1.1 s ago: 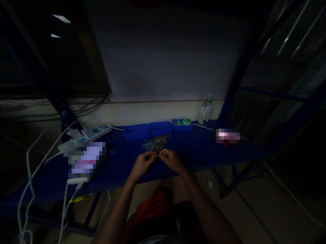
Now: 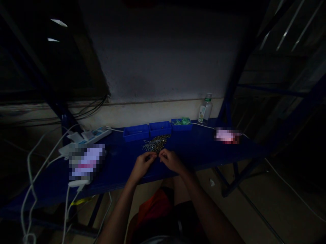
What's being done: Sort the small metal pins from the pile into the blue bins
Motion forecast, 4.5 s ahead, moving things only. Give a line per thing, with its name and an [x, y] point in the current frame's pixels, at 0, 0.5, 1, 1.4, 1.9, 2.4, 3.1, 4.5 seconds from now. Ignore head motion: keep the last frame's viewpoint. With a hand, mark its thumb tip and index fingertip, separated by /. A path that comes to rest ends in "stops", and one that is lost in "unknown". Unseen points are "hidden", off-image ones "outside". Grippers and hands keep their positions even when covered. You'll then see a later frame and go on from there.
small metal pin: hidden hidden hidden [146, 152] [147, 150] [156, 156] stops
left hand: [156, 157]/[158, 155] [157, 158]/[158, 156] [156, 125]/[155, 123] [148, 153]/[146, 152] [148, 151]/[149, 152] [155, 157]/[156, 160] [156, 158]/[158, 159] [155, 158]/[156, 157]

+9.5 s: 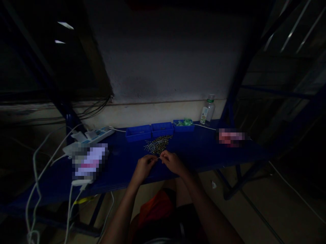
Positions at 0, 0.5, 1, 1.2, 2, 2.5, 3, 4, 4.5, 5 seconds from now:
small metal pin: [158, 158] [159, 159] [159, 159] [159, 160] [161, 159] [149, 146] hidden hidden hidden hidden
small metal pin: hidden hidden hidden hidden hidden hidden hidden [146, 146] [146, 144] [158, 156]
left hand: [157, 159]/[158, 159] [158, 161]/[159, 159] [160, 162]/[161, 160] [159, 162]/[161, 160] [159, 163]/[161, 162] [148, 146]/[148, 145] [144, 143]/[143, 140] [146, 147]/[145, 149] [146, 144]/[144, 147] [156, 157]/[157, 160]

